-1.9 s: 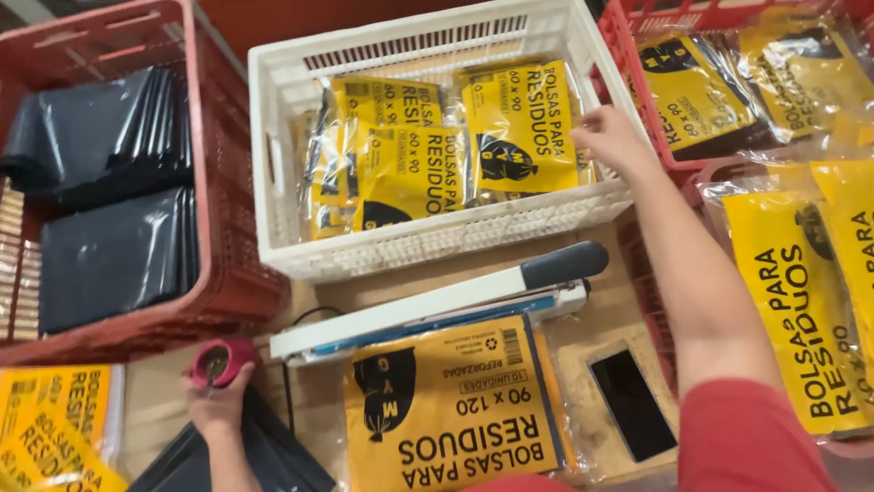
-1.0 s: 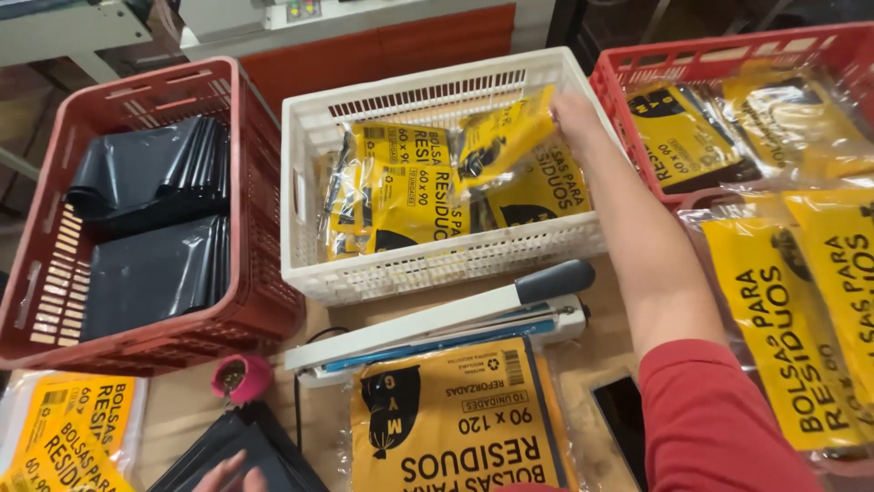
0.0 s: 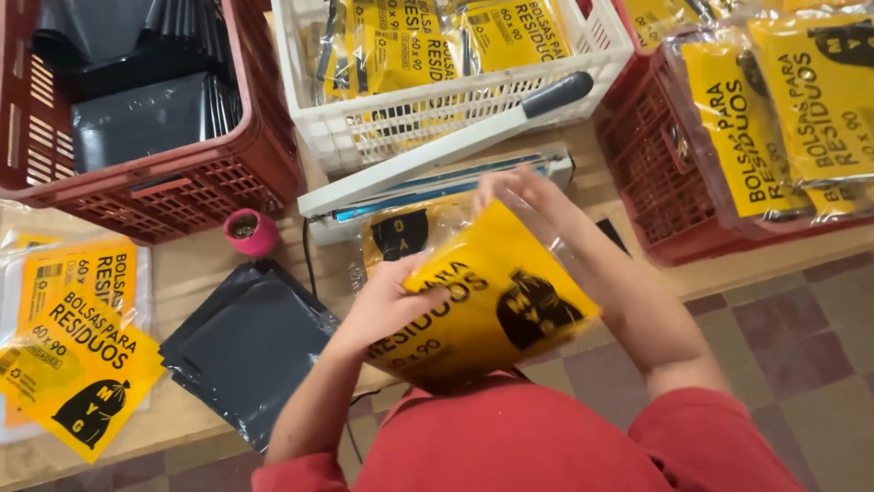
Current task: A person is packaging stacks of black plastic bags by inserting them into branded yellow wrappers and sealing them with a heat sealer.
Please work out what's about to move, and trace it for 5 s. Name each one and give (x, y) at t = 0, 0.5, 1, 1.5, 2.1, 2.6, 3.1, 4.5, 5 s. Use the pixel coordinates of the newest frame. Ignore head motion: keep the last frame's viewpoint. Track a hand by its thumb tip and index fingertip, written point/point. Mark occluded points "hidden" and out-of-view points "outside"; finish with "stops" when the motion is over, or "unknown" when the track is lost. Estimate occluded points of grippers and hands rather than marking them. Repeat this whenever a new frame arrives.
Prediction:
white lever heat sealer: (440, 167) (440, 167) (440, 167) (440, 167) (422, 167) (422, 195) (425, 199) (430, 195) (423, 187)
yellow 60x90 bag pack: (478, 301) (463, 281) (449, 273) (434, 271) (436, 268) (436, 281) (437, 273) (437, 276) (434, 283)
left hand: (446, 293)/(450, 271) (410, 249)/(404, 249) (378, 228)/(374, 234) (359, 227)/(363, 230) (347, 226)/(362, 230) (354, 238)/(358, 242) (414, 258)/(402, 261) (405, 264)/(402, 264) (403, 283)/(397, 261)
right hand: (517, 170)/(487, 202) (500, 216)/(504, 217) (491, 182)/(491, 185) (485, 179)/(485, 178) (403, 131)/(423, 137) (414, 171)/(436, 177) (416, 184)/(443, 183) (427, 148)/(438, 162) (479, 205)/(489, 191)

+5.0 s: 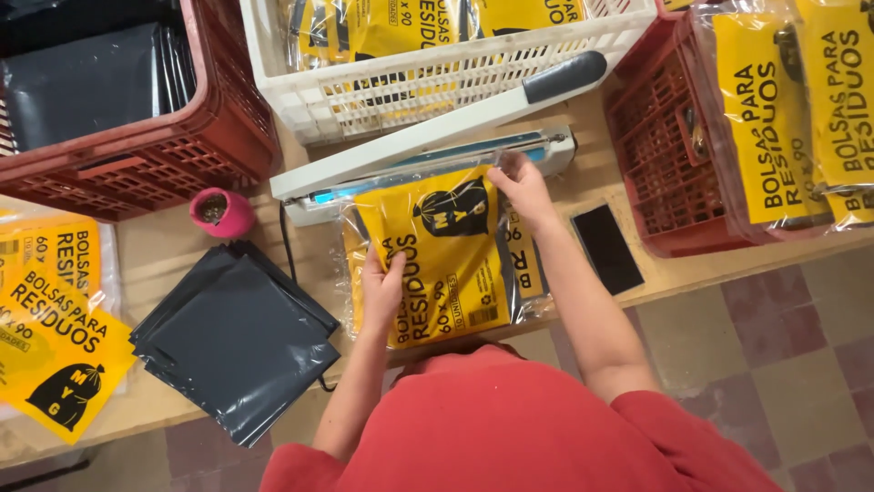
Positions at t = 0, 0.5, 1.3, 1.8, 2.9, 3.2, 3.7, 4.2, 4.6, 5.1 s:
yellow 60x90 bag pack: (434, 257) (435, 271) (437, 276) (839, 107) outside stops
yellow 60x90 bag pack: (399, 27) (399, 27) (399, 27) (399, 27) (386, 15) (383, 27) (393, 38) outside (424, 157) (476, 192)
left hand: (401, 257)/(394, 233) (351, 212)/(355, 209) (368, 212)/(371, 211) (309, 209)/(319, 201) (341, 20)/(322, 20) (354, 11)/(329, 15) (377, 18)/(362, 24) outside (418, 161)/(399, 148) (416, 209)/(409, 189)
right hand: (485, 173)/(497, 157) (497, 177)/(493, 174) (470, 278)/(468, 287) outside (429, 247)/(417, 246) (452, 250)/(444, 251) (456, 250)/(448, 249) (514, 105)/(556, 58) (496, 120)/(508, 95) (523, 259)/(535, 234)

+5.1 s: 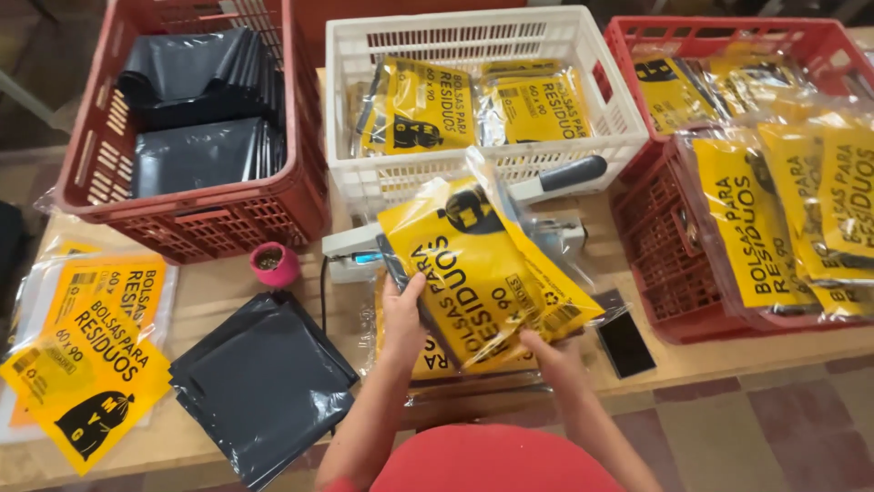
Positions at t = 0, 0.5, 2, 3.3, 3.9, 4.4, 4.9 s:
white lever heat sealer: (512, 212) (512, 212) (512, 212) (438, 266) (440, 269) (446, 257) (446, 257)
yellow 60x90 bag pack: (481, 271) (476, 326) (447, 343) (449, 344) (450, 347) (453, 345) (462, 359)
left hand: (427, 279)/(423, 262) (429, 309)/(428, 298) (377, 290)/(381, 294) (406, 309)/(397, 309) (416, 319)/(400, 315) (413, 325)/(405, 314) (415, 345)/(409, 333)
right hand: (520, 335)/(532, 313) (517, 327)/(523, 308) (486, 256)/(494, 257) (445, 250)/(458, 244) (447, 252)/(458, 247) (470, 241)/(466, 232) (511, 365)/(517, 344)

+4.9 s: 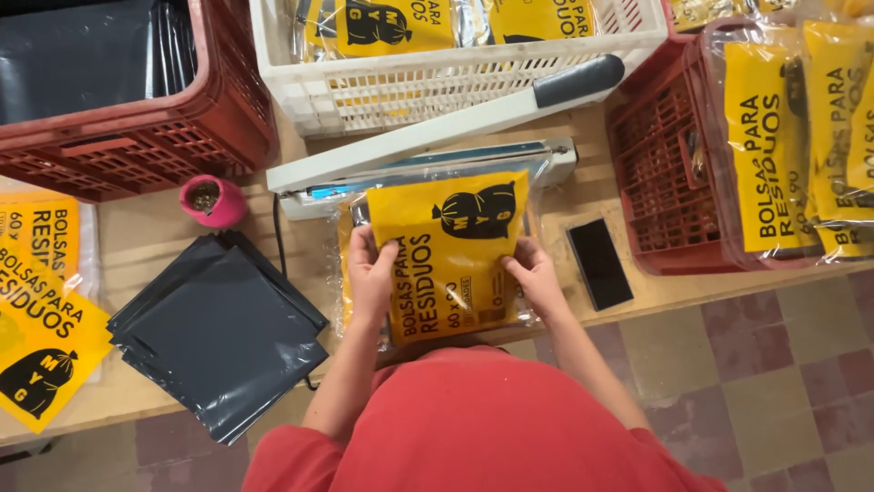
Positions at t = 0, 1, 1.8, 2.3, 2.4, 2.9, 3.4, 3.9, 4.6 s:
white lever heat sealer: (434, 145) (434, 145) (434, 145) (422, 148) (421, 148) (413, 177) (414, 179) (413, 176) (409, 161)
yellow 60x90 bag pack: (448, 256) (433, 257) (429, 252) (425, 256) (425, 255) (430, 272) (436, 278) (437, 278) (430, 257)
left hand: (397, 242)/(390, 230) (363, 180)/(363, 181) (350, 190)/(346, 192) (338, 191)/(333, 207) (338, 193)/(332, 209) (365, 213)/(345, 213) (394, 243)/(370, 231) (394, 242)/(373, 232) (379, 239)/(372, 228)
right hand: (499, 260)/(505, 239) (495, 162)/(498, 165) (479, 150)/(484, 153) (414, 106)/(431, 121) (409, 116)/(436, 126) (411, 160)/(433, 157) (420, 169)/(442, 161) (418, 169)/(442, 163) (458, 165)/(460, 151)

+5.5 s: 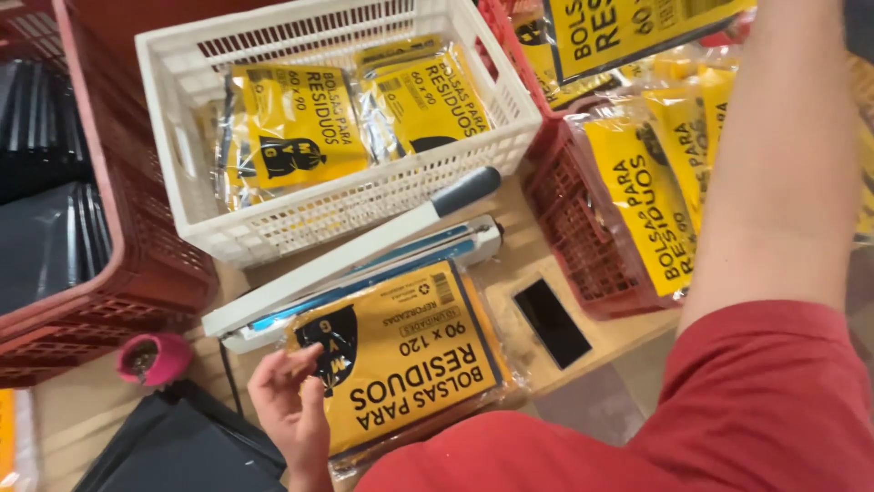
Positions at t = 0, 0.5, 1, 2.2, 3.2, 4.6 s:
yellow 60x90 bag pack: (642, 27) (571, 36) stops
yellow 60x90 bag pack: (294, 126) (294, 126) (291, 95) (458, 319) (450, 349) (465, 363)
left hand: (310, 377)/(282, 356) (359, 367)/(360, 364) (352, 375)/(349, 374) (365, 283)/(361, 276) (355, 310)/(361, 316) (359, 323)/(361, 323)
right hand: outside (350, 110)/(356, 111) (299, 161)/(248, 158) (476, 198)/(484, 197) (514, 368)/(520, 345) (490, 273)/(479, 266)

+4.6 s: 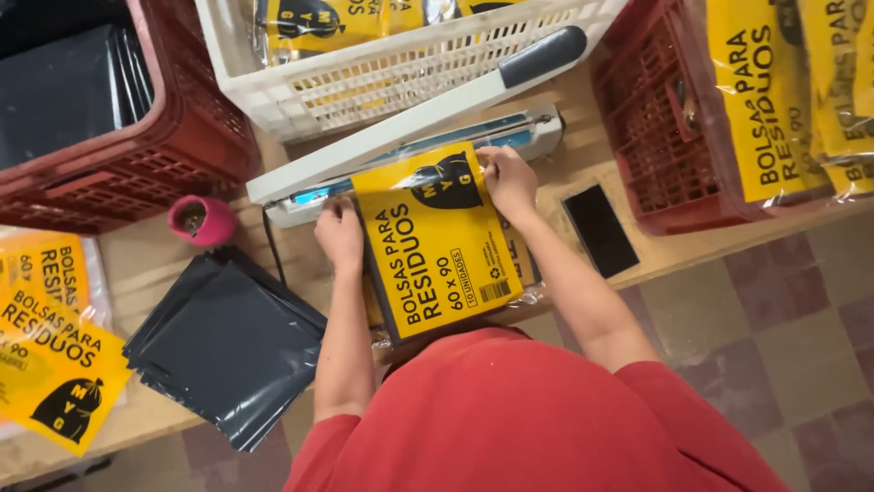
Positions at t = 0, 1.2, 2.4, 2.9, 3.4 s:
white lever heat sealer: (412, 141) (401, 172) (407, 167) (415, 164) (406, 179)
yellow 60x90 bag pack: (437, 242) (431, 264) (439, 261) (442, 255) (445, 255)
left hand: (348, 202)/(351, 203) (339, 221)/(344, 228) (394, 224)/(362, 227) (387, 239)/(379, 235) (396, 272)/(395, 267)
right hand: (487, 165)/(478, 157) (405, 143)/(427, 141) (416, 149)/(441, 137) (426, 124)/(431, 119) (510, 240)/(524, 198)

